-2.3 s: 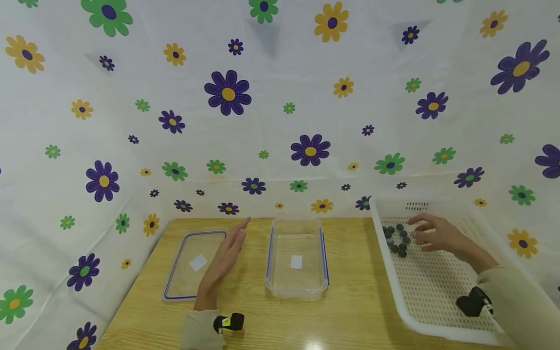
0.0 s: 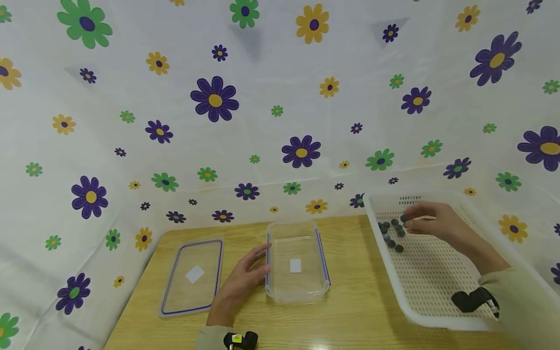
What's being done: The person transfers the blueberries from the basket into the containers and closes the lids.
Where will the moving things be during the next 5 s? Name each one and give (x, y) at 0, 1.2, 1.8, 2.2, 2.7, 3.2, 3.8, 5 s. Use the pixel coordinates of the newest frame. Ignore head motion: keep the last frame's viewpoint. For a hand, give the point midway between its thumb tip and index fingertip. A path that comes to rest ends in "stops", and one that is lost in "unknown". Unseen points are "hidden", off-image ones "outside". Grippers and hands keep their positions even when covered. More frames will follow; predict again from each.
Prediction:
dark blueberry: (404, 219) (323, 226) (302, 241) (297, 248) (288, 250) stops
right hand: (402, 218) (326, 227) (303, 241) (299, 247) (299, 247) (302, 238) (365, 195) (398, 225)

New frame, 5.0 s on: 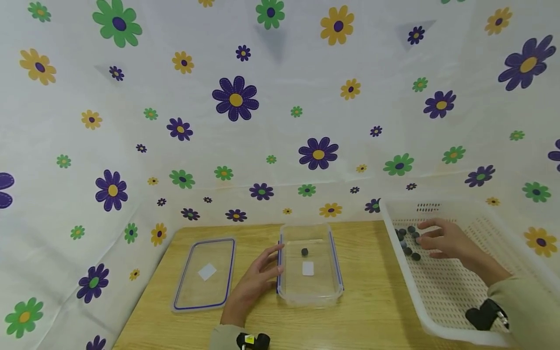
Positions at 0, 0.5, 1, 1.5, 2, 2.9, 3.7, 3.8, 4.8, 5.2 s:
dark blueberry: (416, 257) (415, 256) (417, 254) (425, 229) (423, 218) (366, 215) (326, 234) (322, 237) (297, 280) (297, 280)
right hand: (415, 232) (413, 252) (415, 252) (420, 229) (416, 216) (365, 216) (324, 235) (321, 239) (314, 247) (313, 245)

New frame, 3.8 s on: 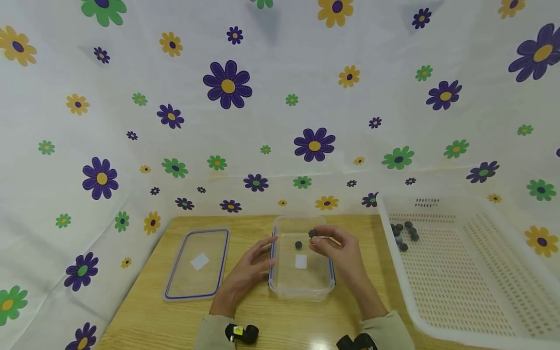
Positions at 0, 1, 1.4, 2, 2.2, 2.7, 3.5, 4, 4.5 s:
dark blueberry: (313, 233) (286, 278) stops
dusty blue blueberry: (415, 237) (415, 237) (415, 237) (415, 237) (415, 237) (415, 237) (415, 237) (413, 236) (413, 224)
right hand: (315, 233) (307, 242) (306, 240) (339, 212) (364, 197) (399, 186) (414, 217) (415, 231) unknown

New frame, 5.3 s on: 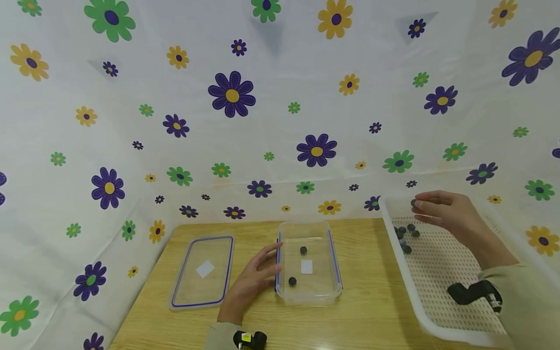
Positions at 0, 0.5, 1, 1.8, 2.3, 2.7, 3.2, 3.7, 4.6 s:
dusty blue blueberry: (415, 203) (388, 204) (354, 219) (311, 247) (308, 252) (287, 265) stops
right hand: (412, 201) (388, 203) (354, 218) (314, 244) (309, 249) (310, 250) (315, 242) (373, 204) (406, 201)

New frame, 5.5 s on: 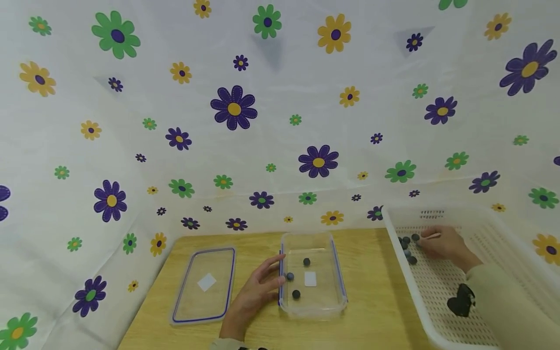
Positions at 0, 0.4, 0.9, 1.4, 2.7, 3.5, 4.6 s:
dusty blue blueberry: (419, 243) (421, 242) (418, 227) (413, 210) (343, 235) (318, 259) (294, 270)
right hand: (419, 238) (421, 239) (417, 224) (414, 208) (345, 235) (321, 256) (322, 256)

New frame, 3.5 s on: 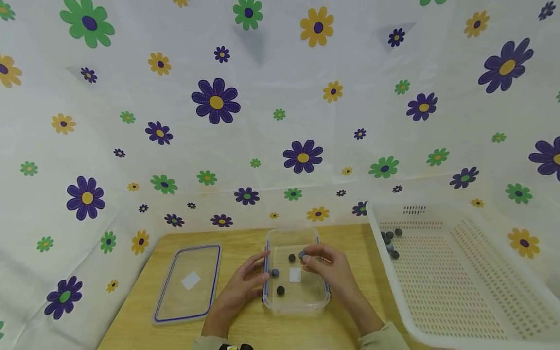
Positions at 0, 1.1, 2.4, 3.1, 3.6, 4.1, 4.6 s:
dusty blue blueberry: (303, 256) (280, 267) stops
dark blueberry: (395, 255) (395, 255) (395, 255) (395, 255) (395, 251) (401, 241) (392, 226)
right hand: (306, 252) (306, 252) (396, 224) (393, 249) (394, 249) (399, 240) (390, 225)

